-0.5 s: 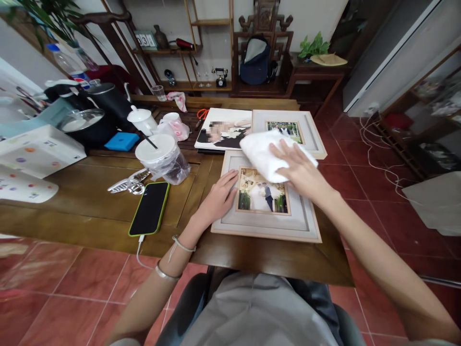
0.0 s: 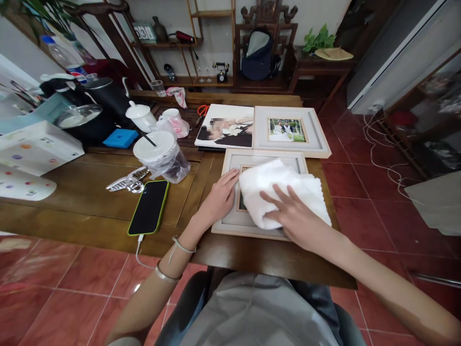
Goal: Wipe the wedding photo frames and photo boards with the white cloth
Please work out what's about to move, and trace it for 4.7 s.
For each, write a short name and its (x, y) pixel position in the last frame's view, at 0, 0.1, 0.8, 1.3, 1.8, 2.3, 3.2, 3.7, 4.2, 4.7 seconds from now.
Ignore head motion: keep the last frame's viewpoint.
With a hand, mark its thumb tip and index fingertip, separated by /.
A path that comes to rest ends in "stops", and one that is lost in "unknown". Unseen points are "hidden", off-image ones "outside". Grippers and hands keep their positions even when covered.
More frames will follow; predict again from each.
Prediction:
white cloth: (281, 193) (281, 209) (312, 184) (308, 226) (335, 134) (282, 187) (280, 168) (291, 220) (281, 215) (272, 210)
right hand: (288, 222)/(263, 217) (296, 238)/(267, 236) (316, 207)/(298, 202) (327, 267)/(292, 259) (340, 169)/(332, 178) (283, 213)/(263, 209) (279, 188)/(257, 179) (311, 244)/(283, 254) unknown

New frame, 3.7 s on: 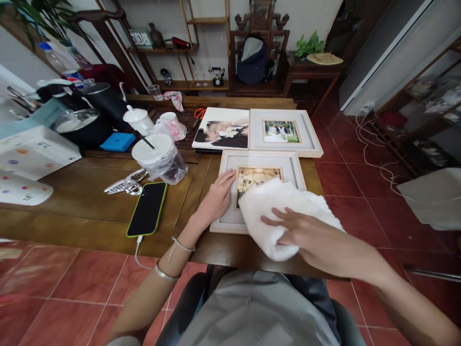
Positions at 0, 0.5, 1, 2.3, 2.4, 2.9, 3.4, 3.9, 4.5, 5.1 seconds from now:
white cloth: (287, 216) (277, 212) (268, 209) (282, 160) (283, 163) (288, 220) (282, 159) (288, 207) (279, 153) (280, 215)

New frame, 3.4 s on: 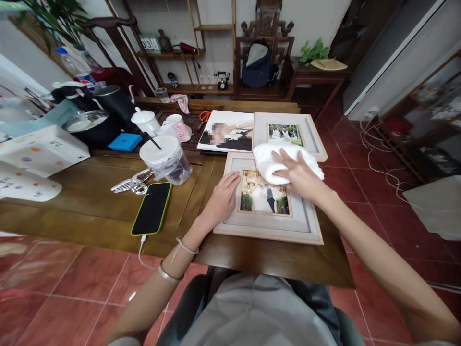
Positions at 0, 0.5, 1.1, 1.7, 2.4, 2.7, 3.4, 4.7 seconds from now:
white cloth: (286, 162) (291, 210) (283, 156) (284, 218) (268, 159) (262, 179) (323, 189) (291, 153)
left hand: (235, 189)/(246, 177) (234, 190)/(245, 177) (234, 189)/(244, 177) (234, 189)/(245, 177) (240, 187)/(239, 165) (239, 188)/(238, 164) (242, 190)/(246, 178) (240, 191)/(245, 179)
right hand: (292, 180)/(274, 178) (303, 242)/(274, 236) (285, 176)/(268, 170) (299, 253)/(267, 247) (251, 179)/(242, 169) (248, 207)/(238, 202) (345, 195)/(345, 206) (305, 176)/(289, 178)

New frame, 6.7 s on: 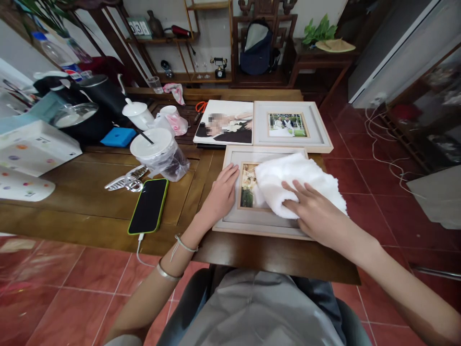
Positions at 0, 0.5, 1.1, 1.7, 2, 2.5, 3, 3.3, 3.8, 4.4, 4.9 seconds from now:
white cloth: (297, 185) (313, 212) (287, 154) (302, 208) (309, 217) (276, 131) (264, 172) (264, 200) (313, 198) (284, 210) (340, 197)
left hand: (234, 184)/(244, 170) (234, 185)/(244, 170) (233, 184)/(244, 170) (234, 184)/(244, 170) (233, 185)/(244, 170) (237, 182)/(242, 164) (241, 185)/(237, 157) (238, 182)/(242, 164) (237, 178)/(246, 170) stops
right hand: (302, 211)/(283, 205) (328, 219)/(319, 230) (283, 176)/(269, 169) (306, 243)/(280, 237) (359, 232)/(334, 236) (281, 157)/(264, 150) (254, 199)/(240, 192) (264, 233)/(246, 232) (336, 238)/(308, 234) (271, 238)/(259, 235) (359, 208)/(358, 223)

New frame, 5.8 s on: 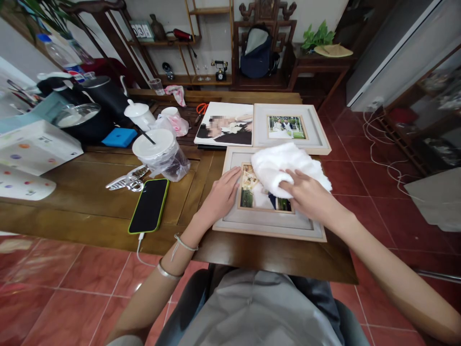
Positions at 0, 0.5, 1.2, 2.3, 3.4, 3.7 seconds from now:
white cloth: (288, 168) (313, 200) (292, 176) (284, 158) (317, 171) (273, 155)
right hand: (296, 192)/(277, 185) (318, 212)/(328, 228) (297, 201)/(282, 191) (280, 180)/(264, 171) (338, 186)/(327, 196) (267, 173)/(252, 164)

